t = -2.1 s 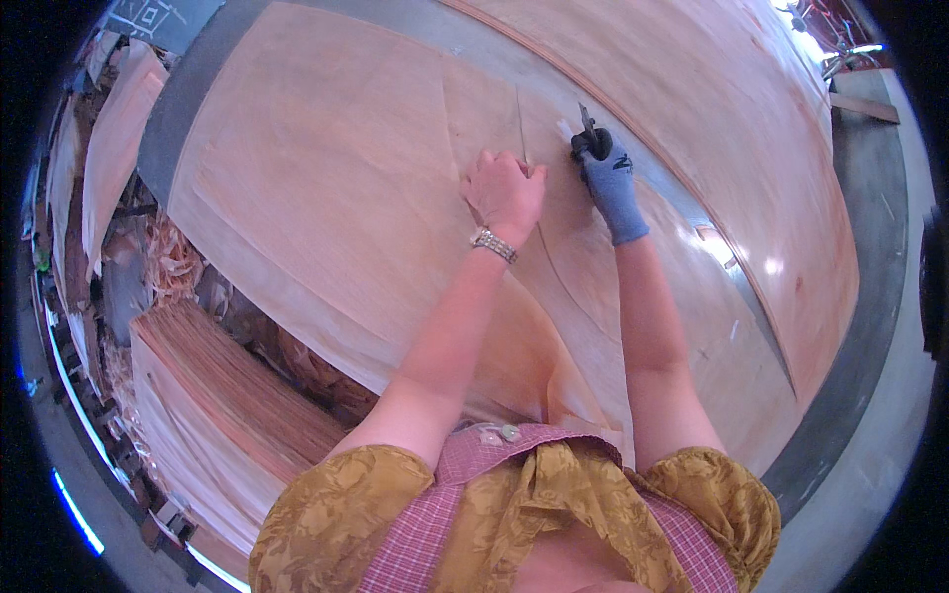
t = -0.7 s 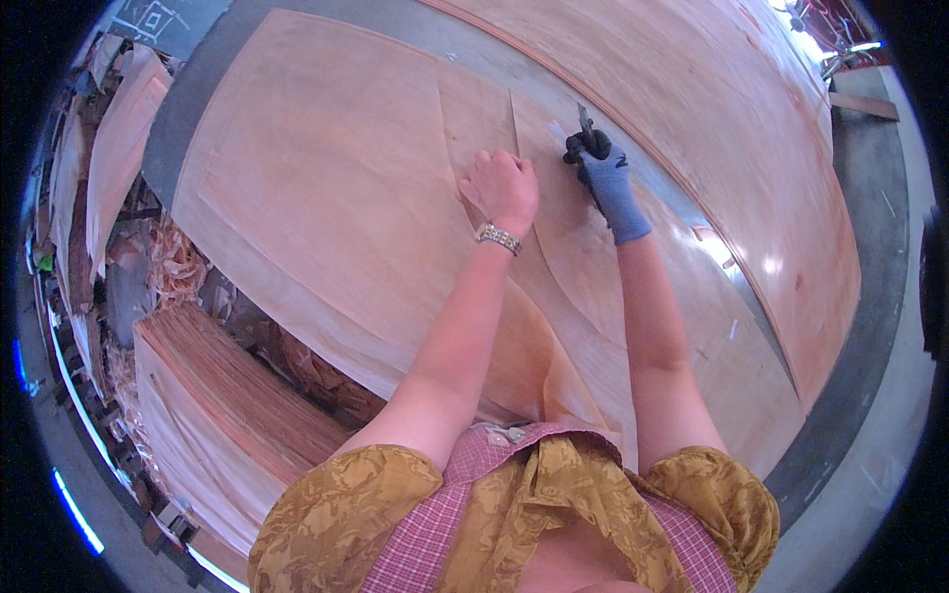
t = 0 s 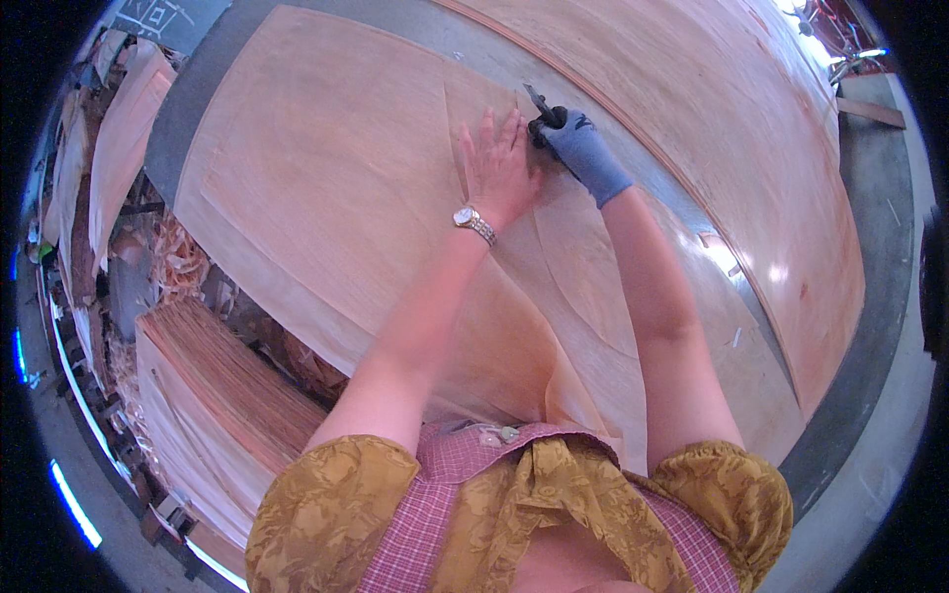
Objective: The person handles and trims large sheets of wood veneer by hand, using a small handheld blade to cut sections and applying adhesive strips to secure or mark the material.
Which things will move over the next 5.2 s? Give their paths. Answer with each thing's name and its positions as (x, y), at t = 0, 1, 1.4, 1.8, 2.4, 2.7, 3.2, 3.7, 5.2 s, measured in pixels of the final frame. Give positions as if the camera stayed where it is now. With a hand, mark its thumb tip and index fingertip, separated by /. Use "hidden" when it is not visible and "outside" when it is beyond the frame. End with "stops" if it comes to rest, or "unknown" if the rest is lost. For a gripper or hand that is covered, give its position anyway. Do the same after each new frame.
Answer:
small handheld blade: (538, 102) (609, 303) (611, 324) (535, 531) (236, 490) (241, 455) (230, 456) hidden hidden
long bamboo stick: hidden hidden hidden hidden (303, 572) (303, 572) (287, 499) (359, 416) (268, 329)
torn veneer piece: (341, 193) (341, 193) (341, 193) (341, 193) (341, 193) (341, 193) (341, 193) (348, 160) (179, 68)
white adhesive strip: hidden hidden (585, 309) (498, 490) (498, 490) hidden hidden hidden hidden
left hand: (534, 164)/(521, 119) (562, 281)/(576, 258) (559, 272)/(573, 252) (526, 262)/(538, 244) (468, 239)/(497, 207) (373, 195)/(393, 162) (359, 241)/(396, 204) (344, 102)/(341, 107) outside/(400, 4)
right hand: (535, 128)/(541, 128) (591, 318)/(607, 326) (592, 340)/(619, 343) (512, 530)/(519, 529) (234, 486)/(231, 483) (242, 447)/(240, 448) (226, 449)/(229, 448) (200, 365)/(204, 355) (161, 221)/(163, 222)

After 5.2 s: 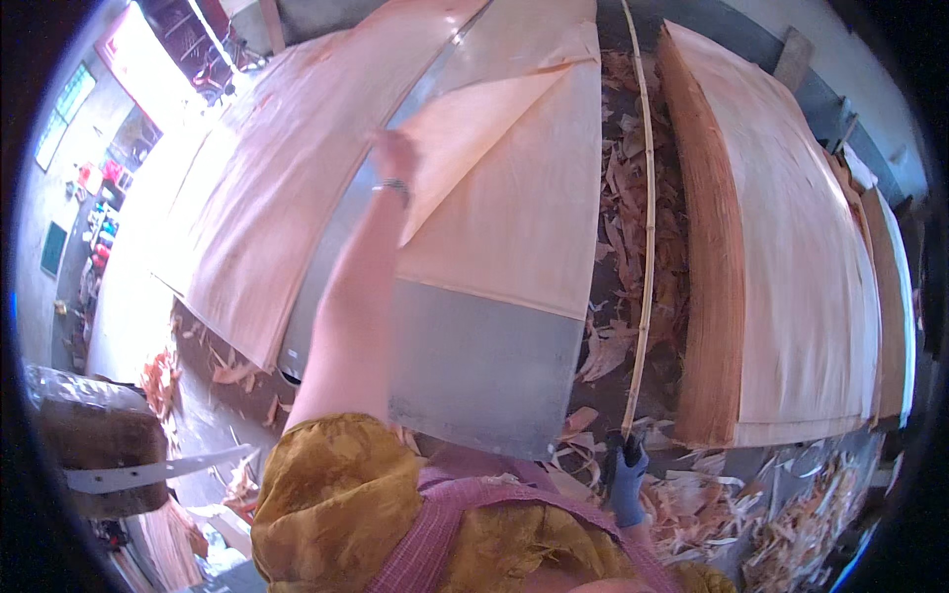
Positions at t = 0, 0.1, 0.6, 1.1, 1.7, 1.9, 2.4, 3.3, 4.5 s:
long bamboo stick: (649, 222) (659, 227) (552, 238) (545, 263) (532, 292) (534, 292) (555, 273) (591, 242) hidden
large patched veneer sheet: (526, 185) (526, 185) (526, 185) (526, 185) (526, 185) (526, 185) (509, 168) (545, 154) (629, 179)
torn veneer piece: (467, 141) (441, 143) (344, 209) (358, 243) (308, 198) (308, 247) stops
left hand: (399, 134)/(398, 143) (335, 134)/(331, 141) (173, 315)/(162, 321) (396, 257)/(388, 223) (302, 200)/(284, 197) (368, 246)/(363, 251) (395, 231)/(392, 234) (440, 182)/(429, 189) (719, 300)/(722, 297)
right hand: (617, 444)/(617, 442) (613, 445)/(613, 443) (519, 412)/(512, 408) (513, 459)/(504, 453) (502, 474)/(494, 467) (497, 488)/(498, 481) (514, 489)/(518, 481) (558, 441)/(564, 436) (583, 394)/(600, 376)

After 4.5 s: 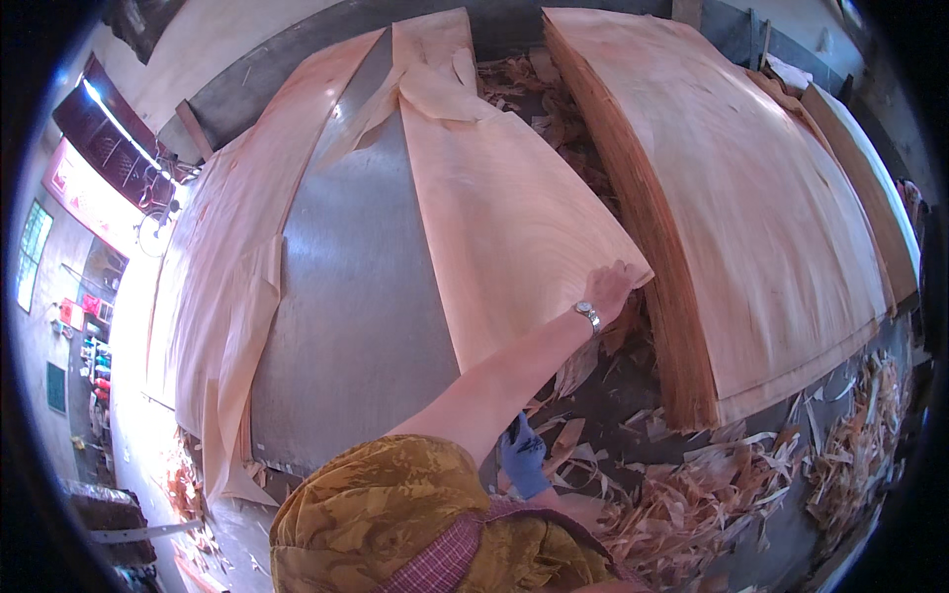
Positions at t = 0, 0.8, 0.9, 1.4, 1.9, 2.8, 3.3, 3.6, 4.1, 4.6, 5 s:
small handheld blade: hidden hidden hidden (590, 358) (619, 368) (619, 391) (616, 410) (648, 417) (666, 427) (666, 436) (652, 428)
large patched veneer sheet: (497, 193) (526, 191) (528, 187) (531, 196) (523, 257) (546, 298) (595, 317) (614, 299) (619, 287) (619, 294) (619, 305)
left hand: (624, 282)/(627, 278) (632, 296)/(632, 291) (635, 298)/(634, 293) (625, 312)/(620, 286) (451, 367)/(440, 344) (449, 388)/(433, 354) (461, 384)/(440, 340) stops
right hand: (506, 429)/(517, 405) (517, 404)/(522, 389) (515, 395)/(517, 382) (572, 365)/(568, 362) (601, 382)/(598, 377) (603, 402)/(600, 397) (606, 421)/(607, 414) (636, 423)/(632, 418) (654, 432)/(650, 431) (656, 437)/(653, 437) (642, 435)/(640, 432)

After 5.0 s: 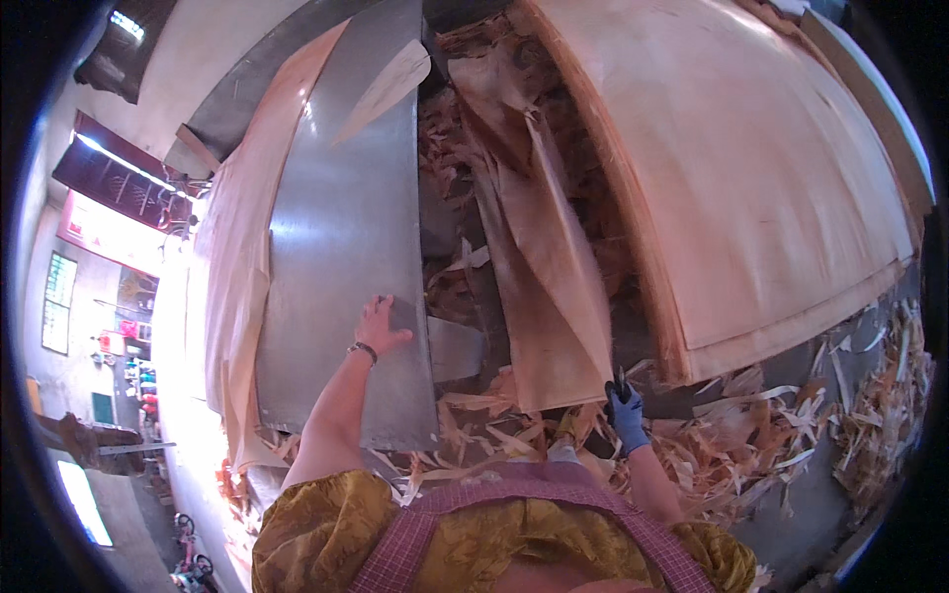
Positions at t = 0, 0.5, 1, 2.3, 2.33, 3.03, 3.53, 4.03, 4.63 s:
small handheld blade: (621, 380) (708, 384) (898, 336) (905, 227) (904, 225) (875, 255) (872, 253) (873, 244) (869, 245)
large patched veneer sheet: (541, 245) (568, 247) (745, 172) (814, 124) (813, 124) (788, 133) stops
left hand: (408, 338)/(388, 297) (475, 338)/(466, 338) (553, 362)/(579, 362) (721, 259)/(720, 264) (722, 261)/(721, 266) (751, 297)/(757, 300) (750, 303)/(748, 299) (756, 295)/(751, 290) (740, 292)/(737, 287)
right hand: (609, 386)/(609, 384) (688, 399)/(684, 404) (890, 343)/(885, 361) (903, 231)/(898, 227) (902, 230)/(896, 226) (874, 257)/(874, 250) (870, 257)/(871, 250) (872, 251)/(872, 244) (867, 251)/(868, 243)

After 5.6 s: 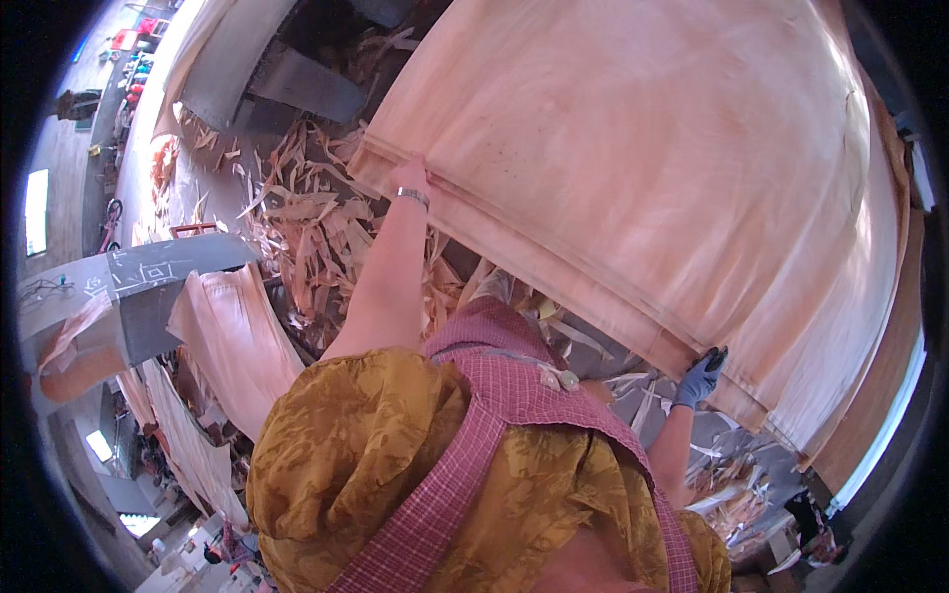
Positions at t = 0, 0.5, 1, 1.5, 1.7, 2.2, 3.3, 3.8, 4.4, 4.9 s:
small handheld blade: (718, 356) (715, 361) (712, 356) (697, 405) (699, 425) (718, 475) (709, 200) (406, 68) (261, 47) (186, 92)
long bamboo stick: hidden hidden hidden (715, 378) (716, 401) (746, 435) (744, 39) outside outside (183, 71)
large patched veneer sheet: (623, 141) (614, 164) (631, 175) (708, 123) outside stops
left hand: (421, 152)/(420, 158) (418, 155)/(419, 158) (410, 169)/(402, 166) (603, 250)/(615, 218) (619, 260)/(627, 229) (598, 230)/(593, 212) (473, 277)/(475, 252) (328, 239)/(326, 222) (236, 208)/(240, 205) (167, 126)/(180, 121)
right hand: (713, 354)/(724, 351) (708, 356)/(718, 353) (703, 353)/(713, 350) (695, 393)/(692, 400) (696, 419)/(693, 426) (719, 465)/(715, 472) (695, 193)/(683, 204) (392, 74)/(391, 87) (255, 53)/(254, 61) (182, 96)/(187, 99)

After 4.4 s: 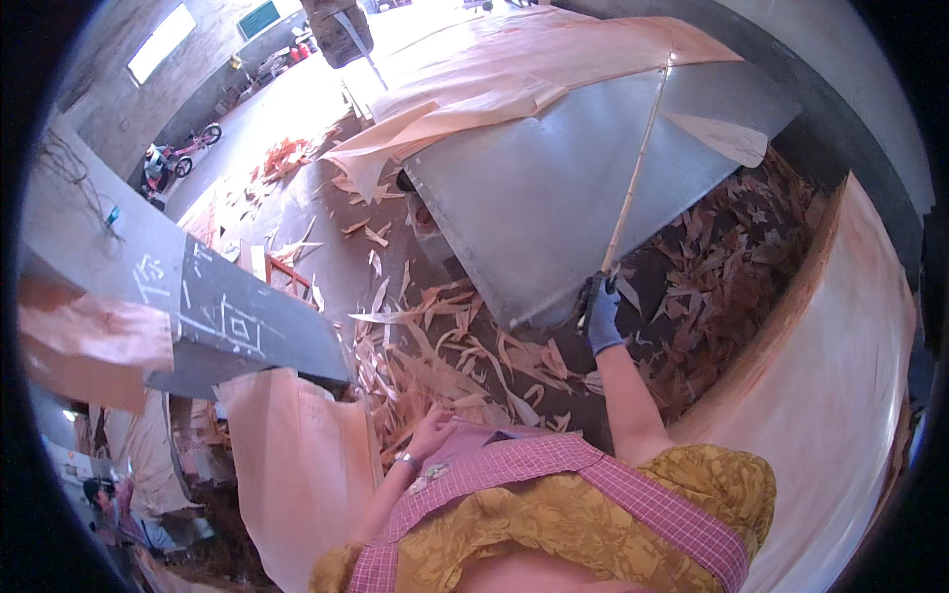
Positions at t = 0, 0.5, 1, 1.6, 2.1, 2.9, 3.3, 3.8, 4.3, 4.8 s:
small handheld blade: (614, 276) (447, 191) (456, 130) (457, 20) (457, 122) (449, 137) (445, 126) (415, 51) (396, 40) (431, 95)
long bamboo stick: (636, 170) (461, 157) (398, 88) (396, 44) (417, 46) (445, 64) (441, 68) (431, 79) (406, 97) (381, 116)
torn veneer piece: (430, 126) (430, 126) (418, 142) (420, 90) (424, 98) (424, 98) (426, 96) (400, 89) (391, 79) (401, 91)
large plain veneer sheet: (519, 59) (519, 59) (519, 59) (519, 59) (519, 59) (519, 59) (522, 52) (492, 53) (468, 52) (472, 43)
left hand: (456, 424)/(453, 414) (397, 212)/(412, 217) (348, 153)/(345, 160) (342, 101)/(341, 105) (362, 92)/(360, 97) (381, 108)/(377, 114) (382, 108)/(378, 115) (381, 112)/(384, 116) (367, 110)/(378, 110) (372, 119)/(380, 118)
right hand: (600, 273)/(592, 282) (441, 192)/(439, 199) (443, 129)/(457, 135) (448, 24)/(459, 19) (451, 123)/(456, 128) (442, 142)/(445, 145) (436, 130)/(439, 134) (406, 57)/(407, 60) (389, 48)/(391, 50) (423, 101)/(423, 106)

